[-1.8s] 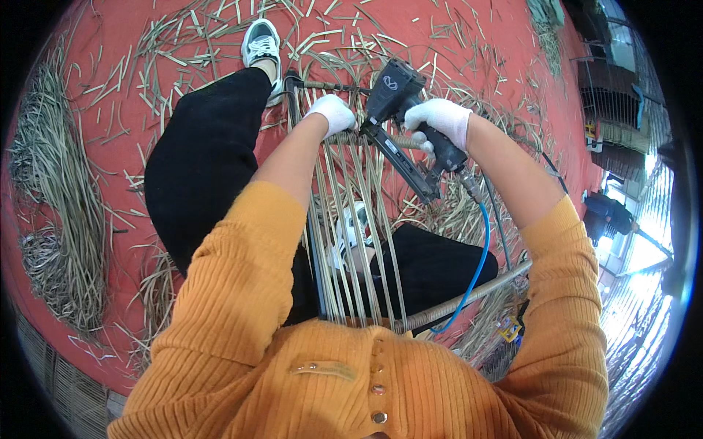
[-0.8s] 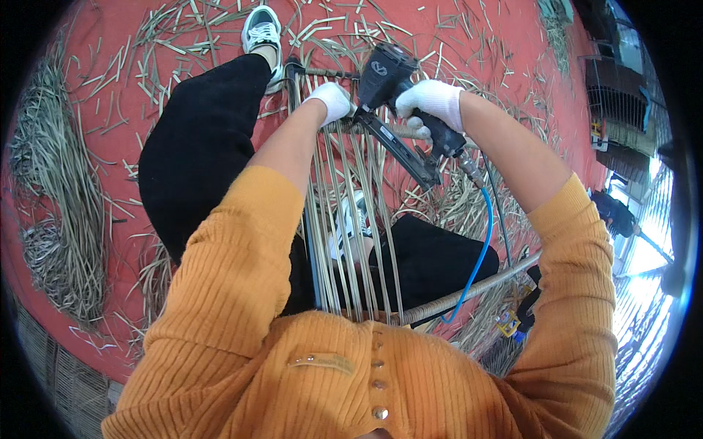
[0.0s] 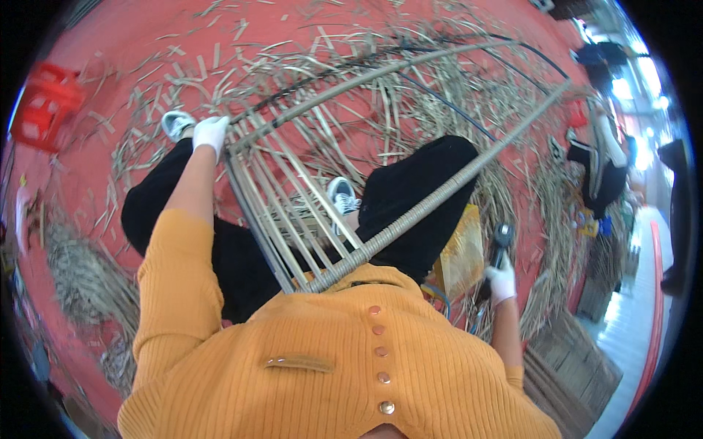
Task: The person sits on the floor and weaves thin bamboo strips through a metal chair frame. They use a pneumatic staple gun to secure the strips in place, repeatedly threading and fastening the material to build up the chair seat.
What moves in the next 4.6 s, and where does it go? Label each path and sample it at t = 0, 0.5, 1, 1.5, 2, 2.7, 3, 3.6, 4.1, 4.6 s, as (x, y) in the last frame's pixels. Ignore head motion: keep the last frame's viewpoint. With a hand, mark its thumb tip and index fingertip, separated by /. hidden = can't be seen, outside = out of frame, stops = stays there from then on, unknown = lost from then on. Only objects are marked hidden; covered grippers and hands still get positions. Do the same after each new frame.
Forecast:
black pneumatic staple gun: (500, 250) (454, 272) stops
metal chair frame with woven strips: (362, 154) (365, 154) (304, 38) (302, 100) (256, 73) (202, 129) (206, 126) (211, 122) (215, 107) (217, 108)
thin bamboo strip: hidden hidden hidden hidden hidden (246, 224) (236, 226) (247, 159) (232, 169) (350, 171)
left hand: (226, 118)/(226, 121) (232, 188)/(236, 169) (200, 43)/(200, 63) (178, 87)/(185, 93) (102, 117)/(105, 110) (226, 221)/(208, 220) (219, 227)/(205, 209) (237, 210)/(225, 207) (238, 210)/(228, 203) (244, 208)/(235, 195)
right hand: (486, 269)/(492, 249) (471, 189)/(445, 194) (412, 74)/(399, 78) (377, 138)/(368, 151) (342, 75)/(336, 95) (245, 204)/(234, 201) (243, 231)/(249, 234) (251, 212)/(246, 221) (211, 136)/(211, 157) (585, 88)/(579, 88)

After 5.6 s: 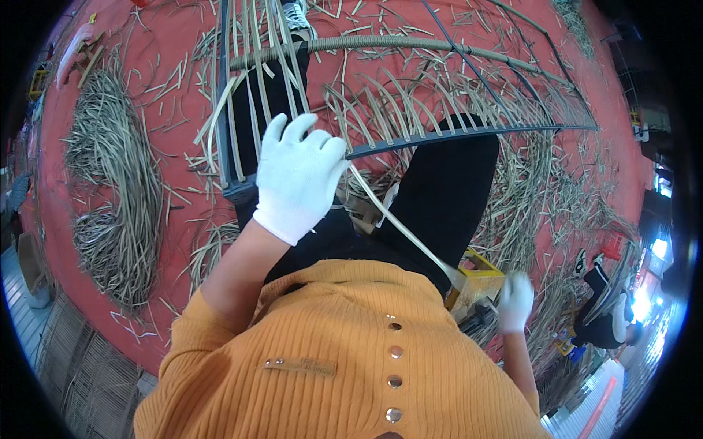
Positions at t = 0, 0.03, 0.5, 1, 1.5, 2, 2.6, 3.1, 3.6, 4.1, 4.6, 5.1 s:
metal chair frame with woven strips: (373, 66) (375, 65) (382, 66) (389, 62) (404, 65) (407, 69) (395, 65) stops
thin bamboo strip: (406, 230) (415, 226) (348, 185) (378, 211) (379, 227) (369, 233) (379, 232) (384, 224) (374, 226) (374, 224) (378, 232) (390, 217)
thin bamboo strip: hidden hidden hidden hidden (358, 107) (390, 136) (396, 195) (378, 246) (355, 135) (427, 117) (396, 256) (390, 149)
left hand: (341, 161)/(337, 148) (341, 162)/(337, 149) (337, 165)/(340, 142) (336, 160)/(341, 150) (332, 153)/(344, 147) (330, 152)/(338, 146) (343, 155)/(357, 148) (337, 150)/(347, 147) (342, 151)/(350, 146) (341, 150)/(350, 147) stops
right hand: (504, 281)/(505, 281) (506, 259)/(503, 254) (365, 184)/(352, 205) (342, 177)/(333, 173) (357, 130)/(369, 124) (379, 165)/(380, 178) (441, 236)/(422, 208) (441, 186)/(438, 174) (348, 126)/(357, 123) (354, 167)/(347, 168) (494, 295)/(497, 288) (396, 143)/(385, 165)

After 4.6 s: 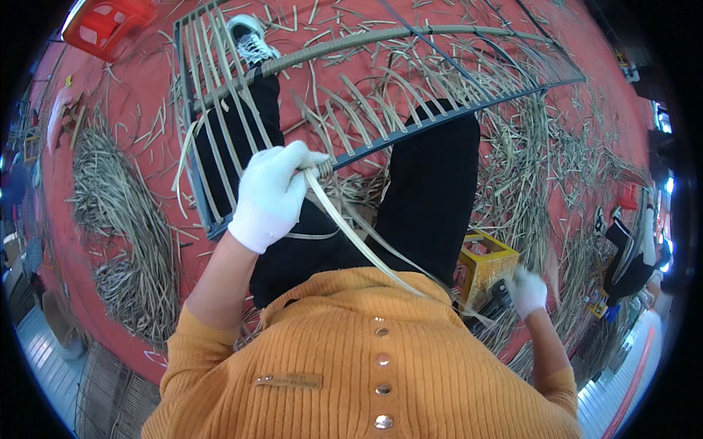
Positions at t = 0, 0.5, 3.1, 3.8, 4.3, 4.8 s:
metal chair frame with woven strips: (343, 66) (342, 66) (435, 7) (438, 122) (424, 133) (417, 142)
thin bamboo strip: (360, 241) (370, 224) (423, 83) (373, 69) (385, 177) (387, 178)
thin bamboo strip: (401, 255) (349, 159) (595, 125) (412, 68) (372, 179) (372, 180)
left hand: (305, 170)/(315, 165) (309, 171)/(311, 167) outside (313, 216)/(307, 203) (352, 184)/(352, 184) (351, 91)/(347, 95)
right hand: (508, 277)/(510, 269) (352, 152)/(348, 176) outside outside (348, 84)/(348, 94) (346, 90)/(352, 96)

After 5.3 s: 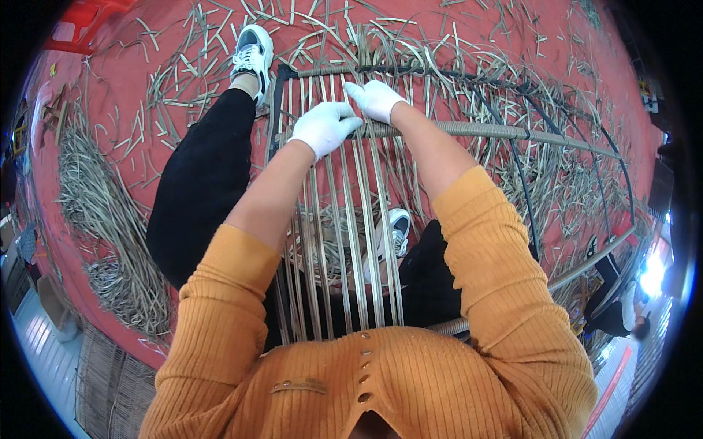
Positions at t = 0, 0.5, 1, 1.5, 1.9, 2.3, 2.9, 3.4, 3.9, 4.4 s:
black pneumatic staple gun: hidden hidden hidden hidden hidden hidden hidden (471, 353) (496, 358) (477, 165)
metal chair frame with woven strips: (417, 198) (418, 196) (423, 200) (428, 201) (428, 201) (430, 203) (425, 205) (445, 217) (444, 206) (435, 211)
left hand: (358, 122)/(353, 124) (358, 123)/(350, 126) (363, 123)/(367, 120) (366, 128)/(369, 123) (365, 128)/(368, 123) (376, 124)/(362, 129) (373, 128)/(367, 128) (371, 108)/(368, 103) (376, 114)/(367, 109) (389, 128)/(380, 124)
right hand: (343, 85)/(362, 102) (344, 109)/(356, 114) (390, 100)/(392, 103) (376, 146)/(388, 119) (377, 115)/(385, 118) (401, 135)/(399, 129) (368, 116)/(376, 118) (530, 321)/(528, 317) (495, 354)/(493, 354) (488, 170)/(490, 172)

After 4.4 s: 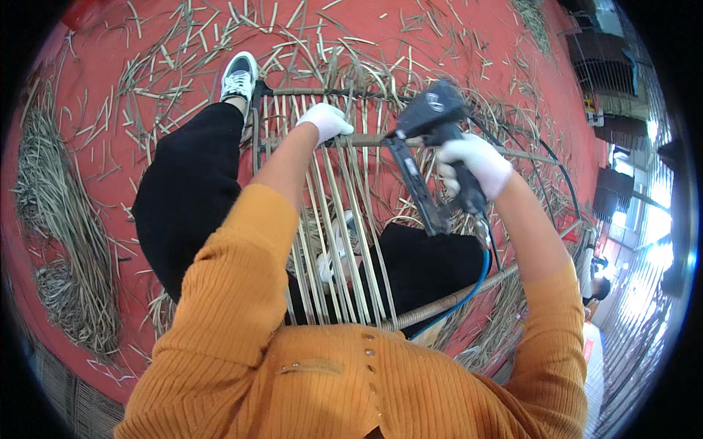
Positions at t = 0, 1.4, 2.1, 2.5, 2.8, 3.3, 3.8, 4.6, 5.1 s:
black pneumatic staple gun: (442, 143) (374, 113) (467, 348) (469, 368) (472, 400) stops
metal chair frame with woven strips: (390, 209) (392, 212) (403, 201) (398, 201) (413, 214) (415, 117) (399, 89) (374, 113) (358, 115)
thin bamboo strip: hidden hidden hidden hidden hidden hidden hidden (332, 195) (297, 192)
left hand: (350, 133)/(341, 129) (348, 125)/(340, 126) (296, 99)/(292, 97) (237, 175)/(246, 134) (266, 148)/(262, 126) (315, 3)/(302, 23) (144, 16)/(155, 16) (327, 206)/(307, 196) (285, 207)/(270, 205)
right hand: (444, 157)/(445, 159) (385, 133)/(388, 136) (449, 341)/(456, 332) (437, 316)/(441, 311) (463, 284)/(454, 280) (439, 192)/(420, 187) (427, 124)/(418, 132) (347, 177)/(335, 177) (300, 194)/(286, 165)

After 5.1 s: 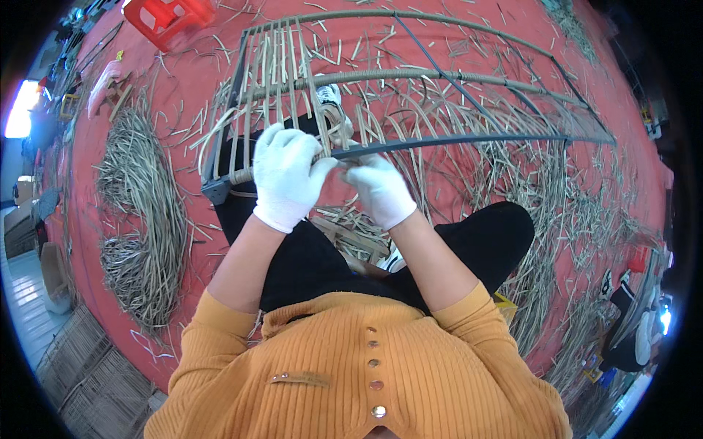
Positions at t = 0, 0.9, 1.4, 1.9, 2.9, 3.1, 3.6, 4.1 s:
thin bamboo strip: (346, 165) (355, 162) (362, 169) (431, 253) (428, 192) (390, 217) (381, 216) (395, 236)
left hand: (330, 164)/(317, 157) (346, 172)/(340, 164) (346, 172)/(344, 158) (349, 173)/(346, 164) stops
right hand: (347, 164)/(339, 144) (347, 177)/(344, 175) (375, 156)/(366, 173) (537, 266)/(540, 255) (350, 173)/(348, 162) (421, 255)/(412, 265) (406, 197)/(400, 190) (356, 168)/(348, 163)

